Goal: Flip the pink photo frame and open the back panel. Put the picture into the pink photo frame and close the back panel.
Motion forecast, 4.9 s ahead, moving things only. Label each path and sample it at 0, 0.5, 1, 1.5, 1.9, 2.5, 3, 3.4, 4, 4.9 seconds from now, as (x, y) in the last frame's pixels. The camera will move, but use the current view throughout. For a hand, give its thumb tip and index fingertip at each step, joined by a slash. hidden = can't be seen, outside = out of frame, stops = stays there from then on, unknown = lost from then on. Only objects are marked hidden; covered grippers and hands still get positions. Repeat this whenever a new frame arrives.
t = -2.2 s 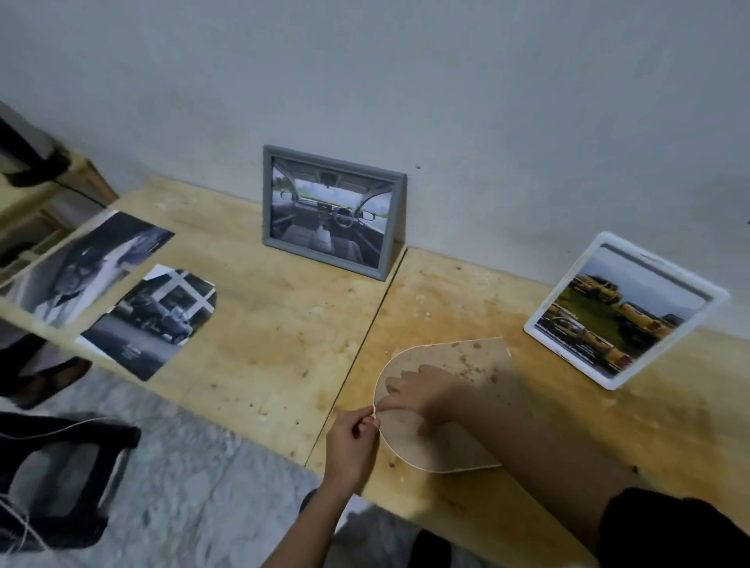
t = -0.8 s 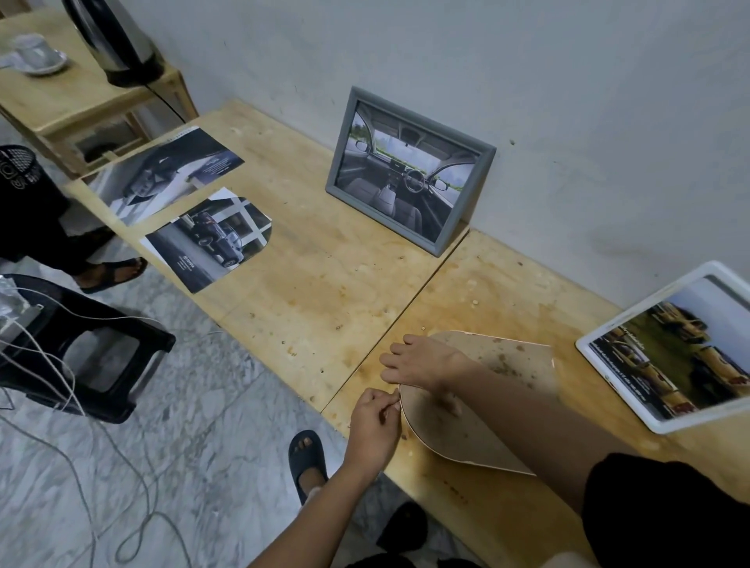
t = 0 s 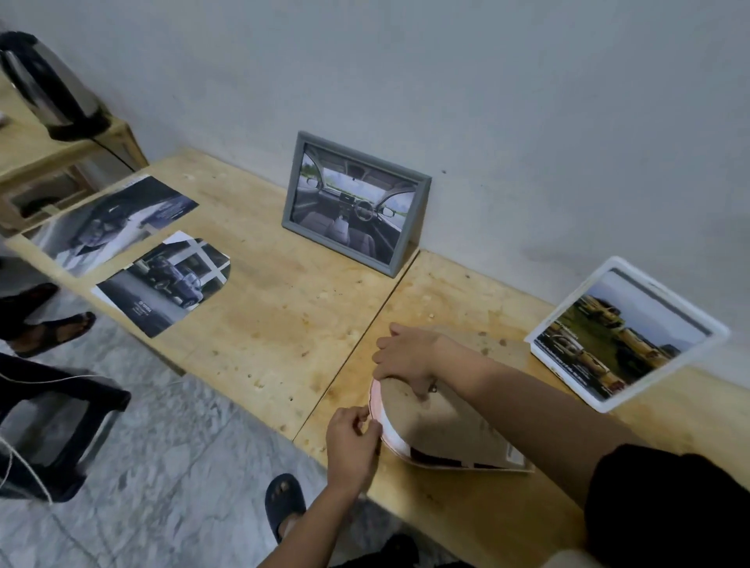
pink arched photo frame: (448, 417) (425, 403) (357, 385) (355, 380) (357, 379) (351, 380) (349, 378) (351, 380) (352, 377) (355, 384)
brown arched back panel: (455, 410) (465, 374) (501, 395) (496, 434) (485, 420) stops
car dashboard picture titled ADVANCED: (398, 439) (398, 439) (398, 439) (398, 439) (398, 439) (398, 439) (346, 376) (348, 376) (357, 370) (257, 289)
left hand: (374, 418)/(373, 410) (354, 390)/(355, 385) (289, 346)/(294, 342) (290, 358)/(301, 338) (295, 362)/(300, 343) (289, 366)/(292, 338) (298, 364)/(303, 342) (301, 348)/(302, 325) (313, 359)/(308, 337) (228, 318)/(228, 304)
right hand: (418, 394)/(384, 374) (452, 327)/(480, 306) (556, 432)/(554, 466) (505, 495)/(533, 534) (452, 446)/(493, 440) (453, 424)/(463, 408) (390, 383)/(399, 387) (400, 375)/(401, 389) (404, 371)/(399, 373) (309, 305)/(321, 264)

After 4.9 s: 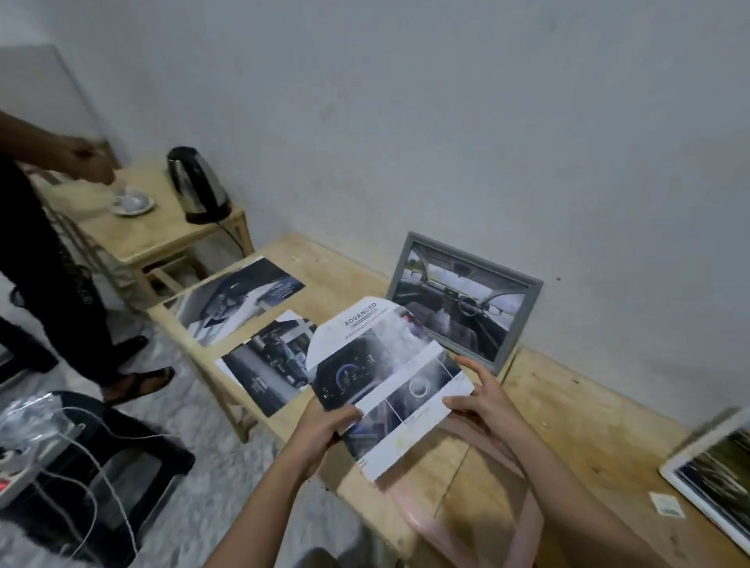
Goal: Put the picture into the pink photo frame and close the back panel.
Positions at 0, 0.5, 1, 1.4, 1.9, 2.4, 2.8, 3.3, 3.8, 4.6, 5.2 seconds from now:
pink arched photo frame: (466, 498) (466, 498) (466, 498) (466, 498) (466, 498) (466, 498) (466, 498) (466, 498) (466, 498) (459, 484) (454, 489)
car dashboard picture titled ADVANCED: (384, 384) (274, 324) (237, 300) (235, 305) (231, 298) stops
dark Toyota pickup truck picture: (270, 363) (270, 363) (270, 363) (270, 363) (262, 343) (268, 348) (270, 334) (358, 361) (495, 413) (453, 480) (456, 485)
left hand: (366, 416)/(363, 399) (224, 334)/(233, 310) (185, 279)/(200, 273) (197, 286)/(199, 273) (267, 337)/(264, 321) (267, 352)/(260, 329) (261, 325)/(257, 319) (327, 341)/(331, 337) (464, 385)/(471, 396) (411, 459)/(414, 428) (442, 508)/(446, 453)
right hand: (441, 408)/(448, 365) (294, 327)/(286, 329) (242, 310)/(240, 309) (248, 304)/(245, 304) (322, 345)/(339, 352) (308, 358)/(324, 355) (323, 338)/(327, 337) (398, 373)/(408, 365) (545, 425)/(536, 411) (441, 518)/(454, 490) (448, 524)/(482, 480)

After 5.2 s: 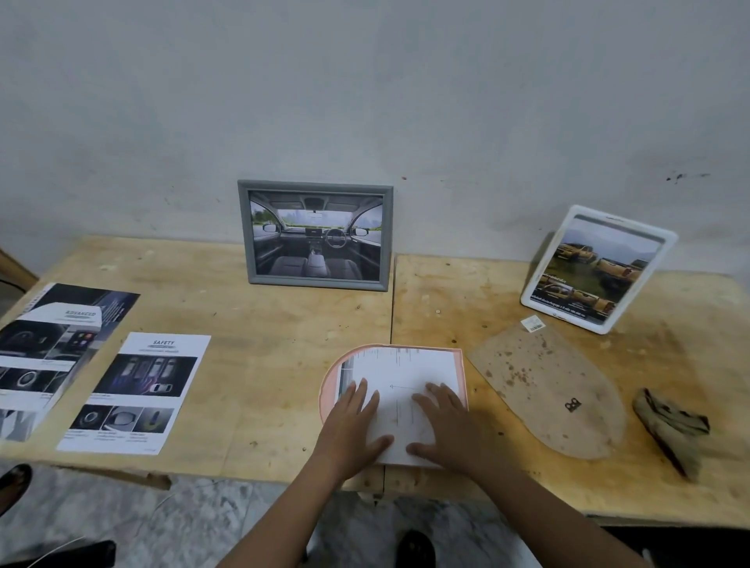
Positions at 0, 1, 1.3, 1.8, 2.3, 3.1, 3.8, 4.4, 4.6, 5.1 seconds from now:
brown arched back panel: (550, 388) (550, 388) (550, 388) (548, 386) (561, 393) (472, 369) (404, 365) (401, 416) (403, 413) (402, 406)
left hand: (393, 432)/(377, 384) (416, 368)/(421, 358) (483, 347)/(480, 337) (514, 357)/(484, 336) (523, 349)/(507, 348) (480, 295)/(463, 300) (364, 384)/(331, 372) (330, 426)/(324, 429) (329, 429)/(330, 429) (333, 419)/(323, 415)
right hand: (403, 441)/(414, 388) (455, 414)/(460, 392) (577, 415)/(587, 410) (599, 392)/(611, 422) (625, 406)/(625, 419) (500, 278)/(520, 296) (474, 378)/(479, 363) (465, 407)/(465, 402) (466, 402)/(471, 392) (460, 394)/(470, 396)

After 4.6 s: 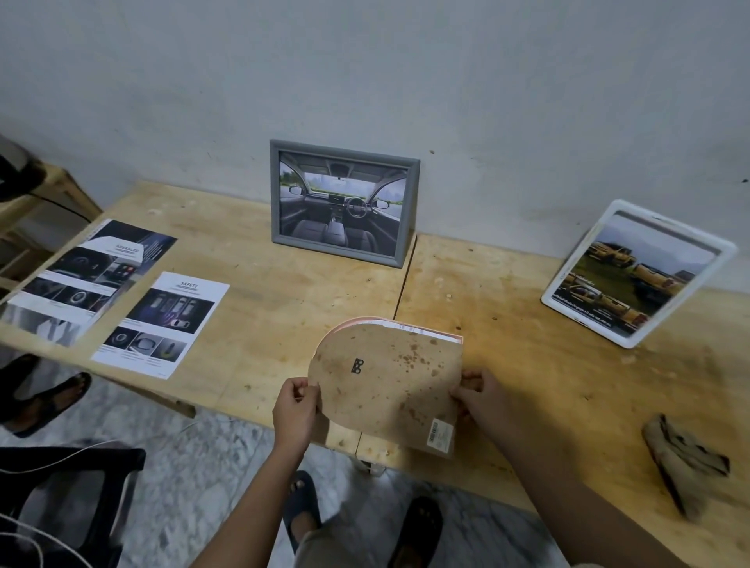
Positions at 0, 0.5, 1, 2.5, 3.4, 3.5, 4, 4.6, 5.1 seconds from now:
pink arched photo frame: (387, 379) (387, 379) (397, 374) (410, 370) (410, 370) (410, 370) (417, 366) (426, 367) (497, 306)
brown arched back panel: (388, 386) (389, 380) (395, 371) (410, 362) (408, 368) (409, 369) (417, 365) (426, 367) (495, 315)
left hand: (314, 387)/(316, 387) (320, 379)/(312, 374) (342, 362)/(331, 354) (388, 385)/(383, 334) (383, 399)/(395, 333) (384, 395)/(395, 333) (359, 342)/(355, 315) (353, 348)/(366, 345) (406, 281)/(408, 275)
right hand: (453, 389)/(461, 379) (450, 380)/(459, 383) (460, 380)/(463, 375) (394, 397)/(432, 354) (427, 404)/(421, 336) (426, 410)/(421, 335) (472, 371)/(487, 351) (476, 389)/(494, 380) (593, 333)/(577, 327)

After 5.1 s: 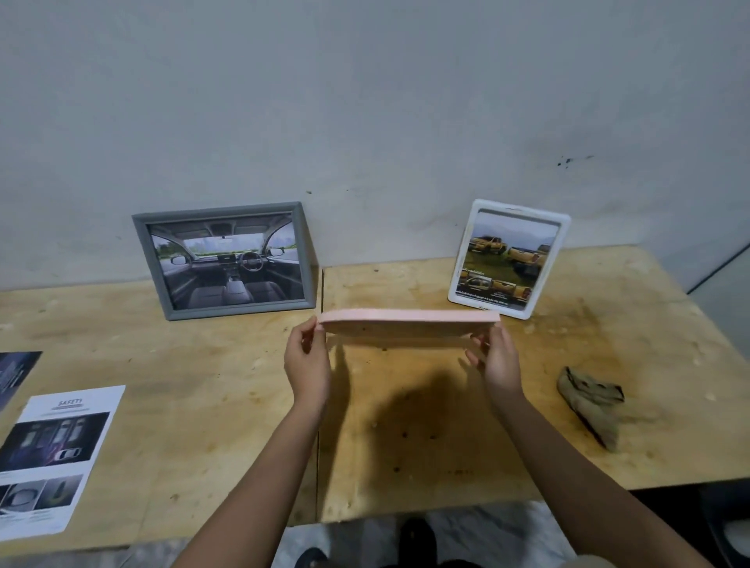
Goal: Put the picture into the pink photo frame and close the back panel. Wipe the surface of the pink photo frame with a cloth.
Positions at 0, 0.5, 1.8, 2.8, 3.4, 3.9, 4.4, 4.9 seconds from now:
pink arched photo frame: (408, 322) (405, 372) stops
crumpled olive-brown cloth: (591, 403) (591, 403) (556, 376) (475, 345) (443, 333) (416, 336) (386, 338) (352, 358)
left hand: (316, 326)/(317, 318) (333, 391)/(334, 378) (340, 408)/(330, 391) (339, 403)/(331, 386) (339, 397)/(333, 373) (339, 401)/(329, 378) stops
right hand: (491, 321)/(478, 318) (477, 384)/(470, 372) (574, 371)/(564, 377) (470, 329)/(473, 325) (428, 339)/(434, 323) (404, 342)/(407, 326) (382, 345)/(372, 334) (349, 368)/(337, 359)

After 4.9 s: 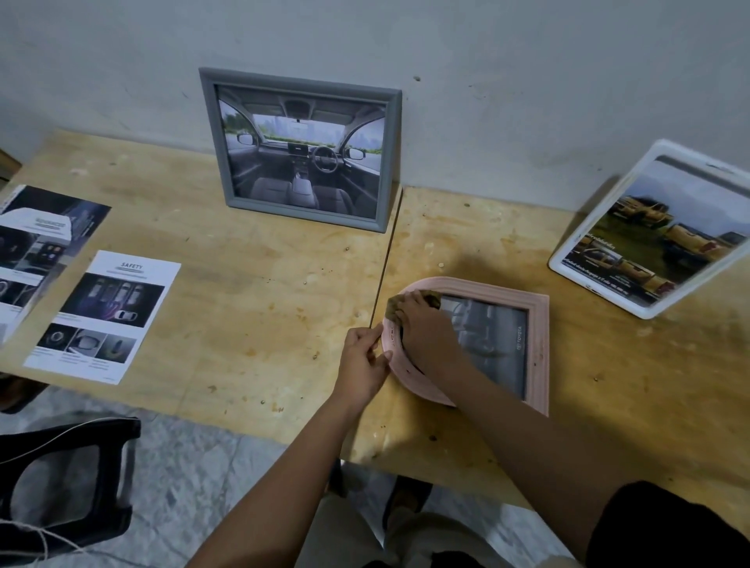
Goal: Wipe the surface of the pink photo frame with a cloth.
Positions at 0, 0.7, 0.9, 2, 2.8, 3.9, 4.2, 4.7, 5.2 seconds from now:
pink arched photo frame: (469, 344) (475, 340) (475, 339) (475, 341) (472, 359) (447, 344) stops
dark Toyota pickup truck picture: (471, 342) (475, 338) (474, 336) (473, 338) (470, 356) (448, 343) stops
crumpled olive-brown cloth: (412, 306) (409, 341) (409, 340) (460, 383) (462, 389) (458, 387) (481, 405) (503, 414) (516, 404)
left hand: (387, 351)/(379, 321) (373, 344)/(383, 338) (390, 321)/(386, 316) (391, 324)/(396, 324) (393, 343)/(388, 321) (399, 349)/(367, 316) (399, 349)/(371, 313) (399, 351)/(371, 315) (398, 357)/(374, 317)
right hand: (407, 316)/(396, 301) (401, 358)/(390, 346) (391, 360)/(384, 342) (444, 408)/(423, 387) (439, 420)/(424, 404) (440, 418)/(425, 410) (473, 431)/(455, 420) (495, 430)/(484, 420) (511, 411)/(497, 394)

